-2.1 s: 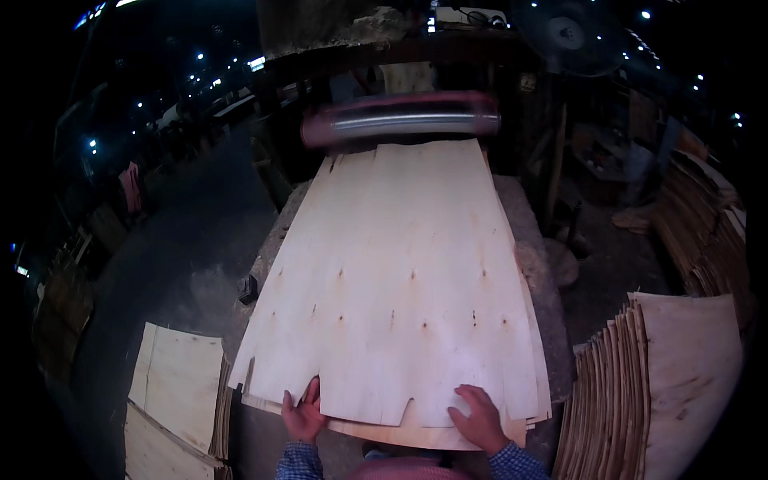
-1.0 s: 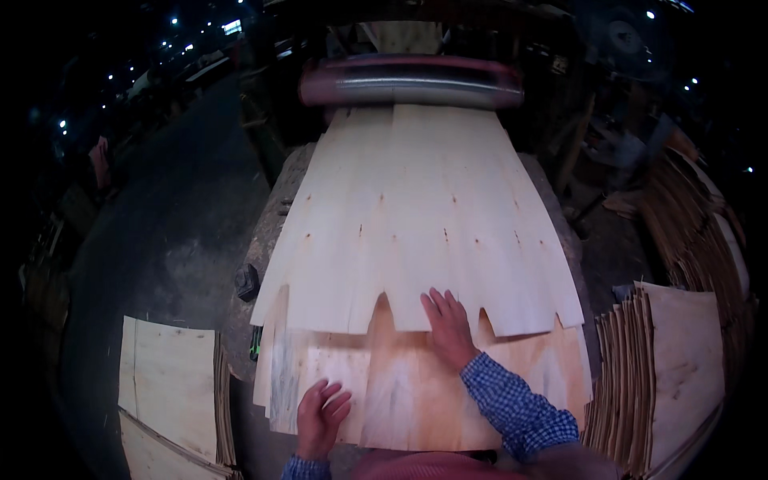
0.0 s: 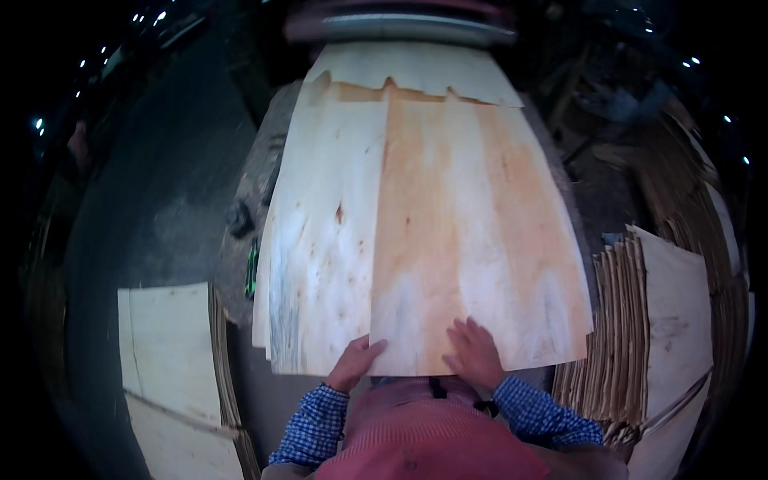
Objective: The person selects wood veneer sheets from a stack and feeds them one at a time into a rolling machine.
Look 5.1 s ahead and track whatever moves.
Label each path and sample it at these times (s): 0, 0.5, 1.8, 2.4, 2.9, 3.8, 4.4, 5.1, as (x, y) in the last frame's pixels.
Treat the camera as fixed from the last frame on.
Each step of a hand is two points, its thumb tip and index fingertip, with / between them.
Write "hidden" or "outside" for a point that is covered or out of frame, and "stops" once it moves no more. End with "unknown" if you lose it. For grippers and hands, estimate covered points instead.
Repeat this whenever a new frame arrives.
orange-banded veneer sheet: (470, 228) (496, 222) (481, 34) (481, 34) (481, 34) hidden hidden hidden
pale veneer sheet with brown knots: (326, 222) (326, 222) (395, 215) (521, 232) (475, 205) (463, 89) (471, 36) (471, 36)
narrow veneer sheet with orange streak: hidden hidden hidden hidden hidden (543, 247) (530, 214) (541, 201)
left hand: (384, 342)/(389, 339) (372, 355)/(375, 341) (306, 324)/(301, 322) (298, 325)/(305, 302) (287, 351)/(293, 342) (328, 313)/(334, 308) (362, 371)/(373, 380) (359, 367)/(372, 376)
right hand: (448, 357)/(452, 328) (492, 381)/(491, 347) (447, 219)/(447, 204) (468, 372)/(472, 339) (496, 378)/(495, 347) (458, 197)/(453, 173) (498, 338)/(509, 314) (493, 373)/(492, 365)

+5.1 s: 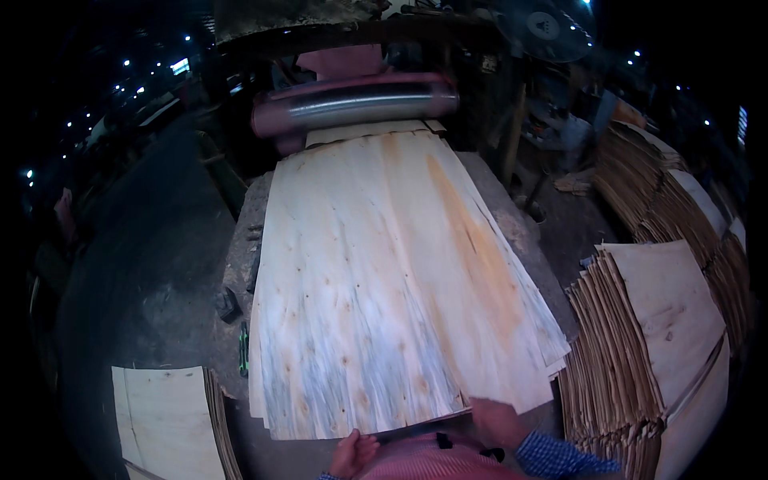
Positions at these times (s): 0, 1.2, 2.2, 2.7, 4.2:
narrow veneer sheet with orange streak: (470, 258) (415, 130) (415, 130) hidden hidden
veneer sheet with fine blue-gray streaks: (348, 282) (370, 242) (388, 293) (390, 236) (376, 154)
split veneer sheet with three knots: hidden hidden hidden (405, 398) (386, 313)
left hand: (354, 431)/(368, 438) (355, 435)/(364, 442) (350, 444)/(361, 442) (313, 382)/(322, 376) (318, 414)/(326, 404)
right hand: (478, 414)/(476, 408) (406, 285)/(407, 269) (493, 416)/(486, 391) (471, 354)/(458, 327) (478, 403)/(462, 378)

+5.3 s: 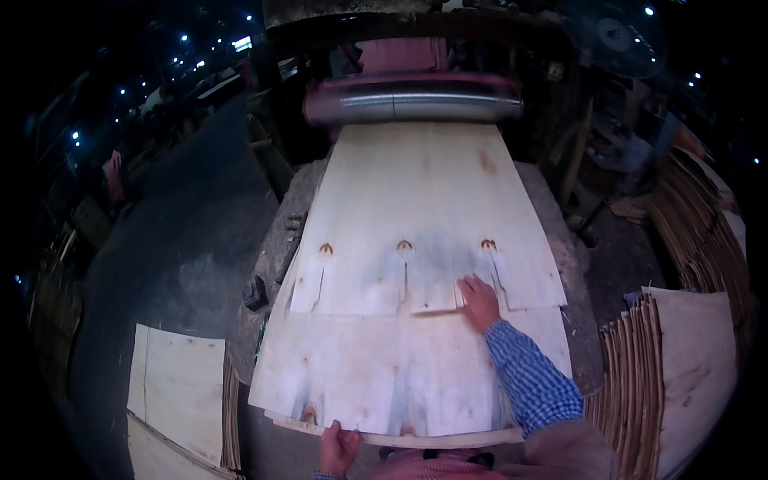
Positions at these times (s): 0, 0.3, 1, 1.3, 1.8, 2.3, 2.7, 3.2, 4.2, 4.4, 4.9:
split veneer sheet with three knots: (418, 210) (400, 201) (400, 201) (400, 201) hidden hidden hidden hidden hidden hidden hidden
veneer sheet with dark gray stains: (396, 360) (403, 324) (408, 296) (418, 291) (417, 284) (398, 284) (409, 272) (415, 273) (419, 279) (419, 274) (428, 263)
left hand: (335, 422)/(343, 423) (335, 422)/(338, 423) (328, 413)/(338, 404) (340, 441)/(350, 442) (334, 424)/(341, 417) (305, 412)/(317, 410) (311, 390)/(332, 389) (342, 405)/(356, 403) (356, 424)/(368, 433) (305, 404)/(317, 407) (253, 287)/(258, 290)
right hand: (467, 302)/(464, 283) (454, 336)/(459, 318) (492, 425)/(485, 401) (489, 449)/(484, 428) (493, 435)/(488, 411) (477, 437)/(478, 416) (488, 428)/(489, 415) (468, 431)/(464, 406) (462, 428)/(454, 405) (453, 426)/(454, 401) (455, 331)/(463, 309)

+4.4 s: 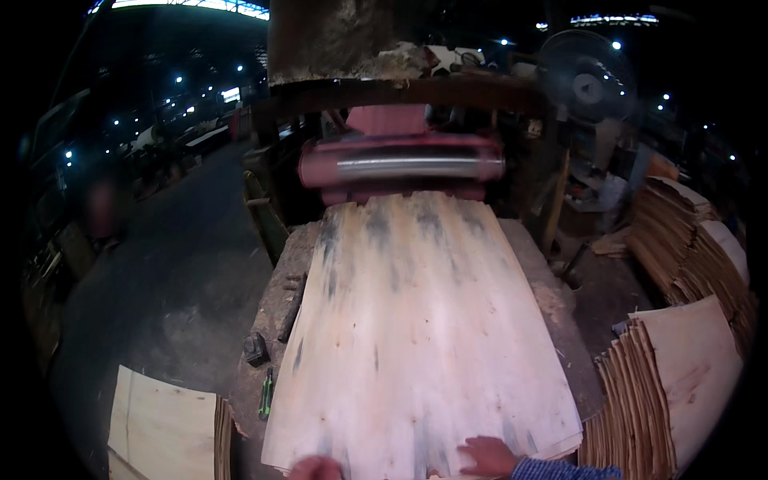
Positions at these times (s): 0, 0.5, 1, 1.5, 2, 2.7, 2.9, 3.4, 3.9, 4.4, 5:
left hand: (314, 455)/(327, 459) (250, 343)/(254, 346) (251, 352)/(253, 357) (250, 352)/(254, 355) (249, 353)/(251, 359) (249, 361)/(249, 362) stops
right hand: (463, 465)/(461, 442) (455, 379)/(461, 359) (441, 384)/(452, 365) stops

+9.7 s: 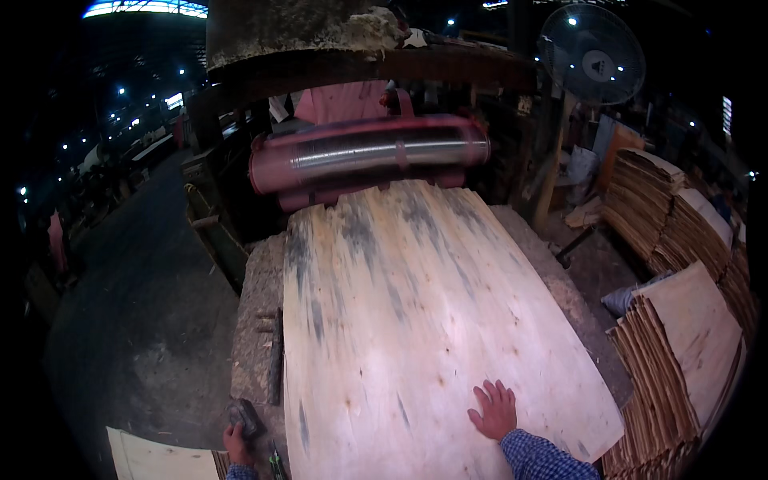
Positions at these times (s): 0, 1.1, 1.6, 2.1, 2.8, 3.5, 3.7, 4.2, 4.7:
veneer sheet with dark gray stains: (424, 329) (431, 359) (451, 362) (453, 347) stops
pink glue-coated veneer strip: (403, 120) (403, 120) (403, 120) (403, 120) (403, 120) (407, 193) (410, 194) (406, 184) (408, 176)
left hand: (238, 425)/(239, 423) outside outside (214, 387)/(218, 397) (316, 214)/(321, 216) (409, 200)/(409, 200) (412, 202)/(411, 206) (406, 201)/(409, 201) (403, 200)/(406, 197)
right hand: (471, 414)/(478, 391) outside outside outside (371, 298)/(389, 291) (379, 274)/(398, 273) (375, 276)/(395, 276) (379, 274)/(398, 272) (381, 274)/(400, 269)

